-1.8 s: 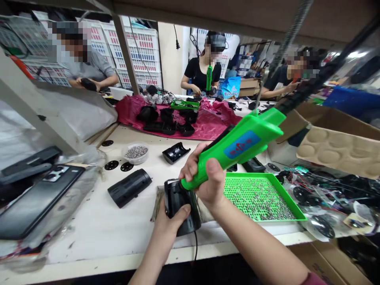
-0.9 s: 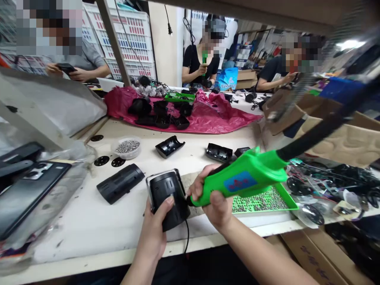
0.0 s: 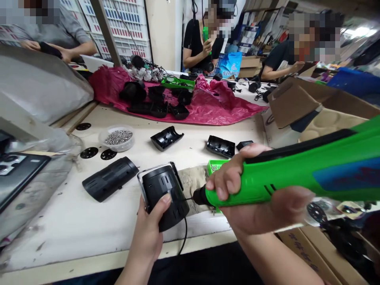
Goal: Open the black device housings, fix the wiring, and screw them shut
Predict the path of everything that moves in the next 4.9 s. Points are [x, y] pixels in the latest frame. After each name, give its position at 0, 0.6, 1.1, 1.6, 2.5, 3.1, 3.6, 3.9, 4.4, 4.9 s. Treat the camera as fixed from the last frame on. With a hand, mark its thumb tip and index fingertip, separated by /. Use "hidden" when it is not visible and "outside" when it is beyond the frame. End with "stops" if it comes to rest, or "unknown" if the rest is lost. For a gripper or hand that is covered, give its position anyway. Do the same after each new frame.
black housing base with wiring and cable: [164, 201] [166, 202] [168, 202] [165, 204] [167, 195] [164, 200] [160, 199] [154, 202] stops
black housing cover with bracket: [164, 194] [166, 194] [168, 192] [166, 195] [171, 188] [169, 194] [176, 186] [181, 171] [177, 164] [176, 164]
left hand: [170, 191]/[163, 181] [174, 191]/[163, 180] [177, 191]/[163, 176] [171, 193]/[163, 180] [143, 188]/[158, 177] [138, 188]/[159, 177] [136, 187]/[164, 180] [138, 189]/[156, 182] [140, 191]/[157, 178] [134, 188]/[158, 176]
right hand: [304, 189]/[246, 158] [320, 206]/[257, 164] unknown

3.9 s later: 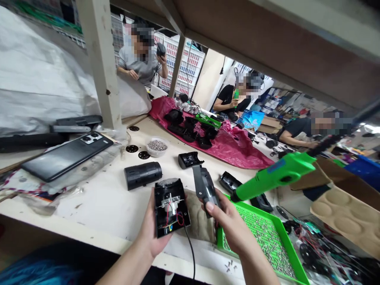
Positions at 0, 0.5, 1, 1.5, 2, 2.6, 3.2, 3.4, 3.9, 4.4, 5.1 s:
black housing base with wiring and cable: [171, 207] [170, 205] [170, 206] [168, 203] [168, 206] [174, 205] [174, 205] [175, 206] [177, 211] [178, 212] [181, 202]
black housing cover with bracket: [205, 188] [196, 183] [193, 183] [194, 185] stops
left hand: [162, 191]/[179, 191] [162, 192]/[178, 188] [160, 188]/[180, 186] [161, 192]/[177, 187] [160, 192]/[178, 186] [160, 187]/[179, 187] [161, 187]/[178, 188] [162, 189]/[177, 190] [163, 191]/[179, 191] [166, 193]/[182, 193] [170, 213]/[171, 206]
right hand: [206, 200]/[204, 185] [194, 196]/[204, 175] [190, 195]/[201, 175] [193, 196]/[203, 177] [191, 202]/[202, 181] [192, 204]/[202, 182] [208, 211]/[200, 189] [204, 213]/[197, 193] [199, 222]/[193, 200] [195, 227]/[193, 203] [186, 225]/[191, 198]

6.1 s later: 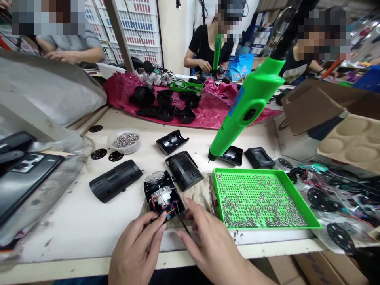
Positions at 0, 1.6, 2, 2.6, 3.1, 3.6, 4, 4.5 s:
right hand: [185, 230]/[184, 199] [186, 203]/[182, 194] [192, 206]/[188, 204] [183, 206]/[183, 210] [189, 211]/[184, 217] [188, 213]/[183, 207] [184, 213]/[179, 206] [189, 213]/[183, 208]

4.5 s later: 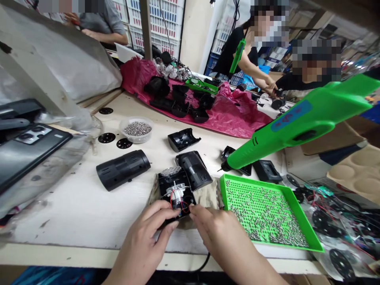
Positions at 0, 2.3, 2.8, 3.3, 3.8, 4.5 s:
black housing base with wiring and cable: [176, 192] [175, 197] [172, 198] [174, 197] [180, 206] [179, 206]
left hand: [173, 219]/[180, 215] [155, 213]/[156, 194] [154, 214]/[156, 193] [158, 208]/[154, 188] [160, 219]/[158, 196] [159, 217]/[151, 192]

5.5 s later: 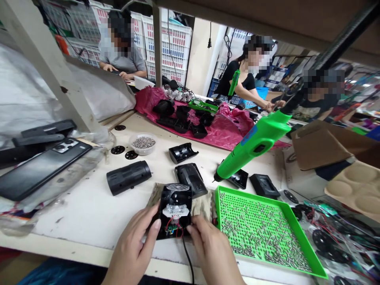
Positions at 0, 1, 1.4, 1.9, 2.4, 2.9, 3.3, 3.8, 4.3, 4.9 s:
black housing base with wiring and cable: [176, 211] [174, 213] [170, 207] [169, 207] [168, 205] [170, 206] [170, 206] [170, 207] [168, 206] [167, 202]
left hand: [158, 221]/[162, 203] [155, 222]/[156, 202] [155, 215]/[155, 194] [166, 220]/[157, 190] [164, 218]/[156, 191] [164, 217]/[158, 189] [165, 217]/[157, 190] [165, 217]/[156, 189] [164, 221]/[156, 188] [150, 201]/[169, 196]
right hand: [193, 224]/[189, 228] [190, 231]/[187, 233] [190, 213]/[188, 216] [183, 200]/[184, 206] [181, 201]/[182, 209] [183, 204]/[186, 210] [190, 201]/[190, 204] [189, 220]/[183, 222] [186, 213]/[183, 219] [184, 206]/[180, 210]

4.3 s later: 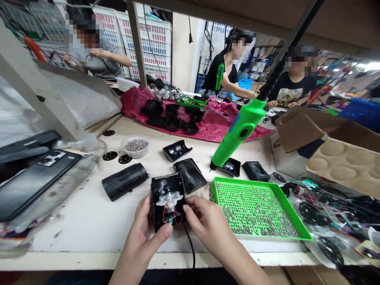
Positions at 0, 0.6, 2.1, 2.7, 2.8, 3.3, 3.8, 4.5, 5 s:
black housing base with wiring and cable: [169, 203] [167, 199] [159, 202] [153, 199] [155, 199] [155, 199] [156, 201] [152, 201] [147, 204]
black housing cover with bracket: [190, 175] [190, 175] [190, 175] [190, 175] [190, 175] [190, 175] [188, 175] [189, 172] [179, 189]
left hand: [166, 216]/[154, 188] [150, 200]/[169, 193] [156, 209]/[160, 190] [162, 205]/[156, 195] [164, 206]/[157, 195] [147, 208]/[152, 188] [151, 203]/[147, 191] [121, 212]/[146, 187] [118, 213]/[149, 187]
right hand: [186, 207]/[184, 212] [184, 200]/[181, 204] [178, 200]/[175, 188] [180, 220]/[171, 206] [181, 216]/[170, 208] [182, 211]/[176, 204] [189, 187]/[193, 169] [187, 193]/[196, 166] [175, 220]/[186, 183]

